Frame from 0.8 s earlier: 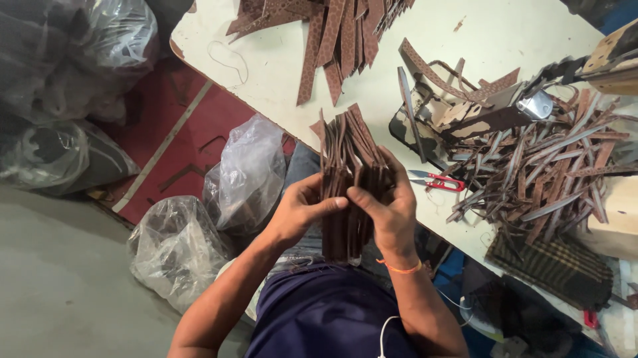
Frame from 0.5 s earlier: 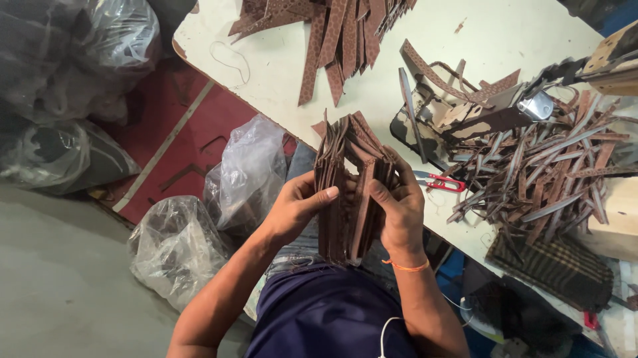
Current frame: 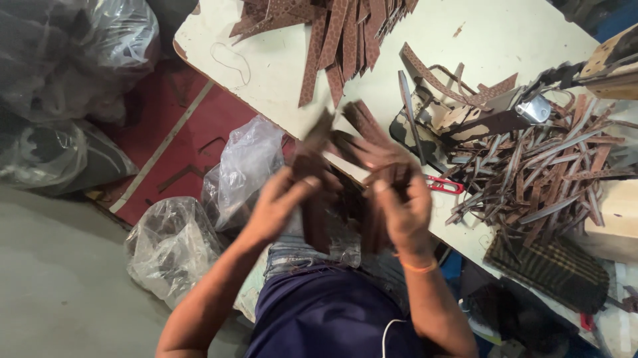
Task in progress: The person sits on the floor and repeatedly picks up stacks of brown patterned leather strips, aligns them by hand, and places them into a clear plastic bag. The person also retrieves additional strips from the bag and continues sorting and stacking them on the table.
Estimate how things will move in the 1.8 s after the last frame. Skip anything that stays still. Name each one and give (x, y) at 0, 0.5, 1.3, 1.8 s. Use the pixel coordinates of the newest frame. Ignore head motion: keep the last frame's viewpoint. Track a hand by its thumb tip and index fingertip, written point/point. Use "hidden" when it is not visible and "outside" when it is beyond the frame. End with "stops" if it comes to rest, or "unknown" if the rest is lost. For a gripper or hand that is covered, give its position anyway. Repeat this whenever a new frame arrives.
stack of brown patterned leather strips: (344, 184) (296, 167) (339, 196) (344, 197)
left hand: (312, 182)/(326, 172) (301, 157)/(310, 164) (347, 201)/(347, 184) (340, 194)/(347, 187)
right hand: (380, 183)/(386, 153) (402, 256)/(358, 231) (365, 209)/(364, 186) (367, 213)/(373, 176)

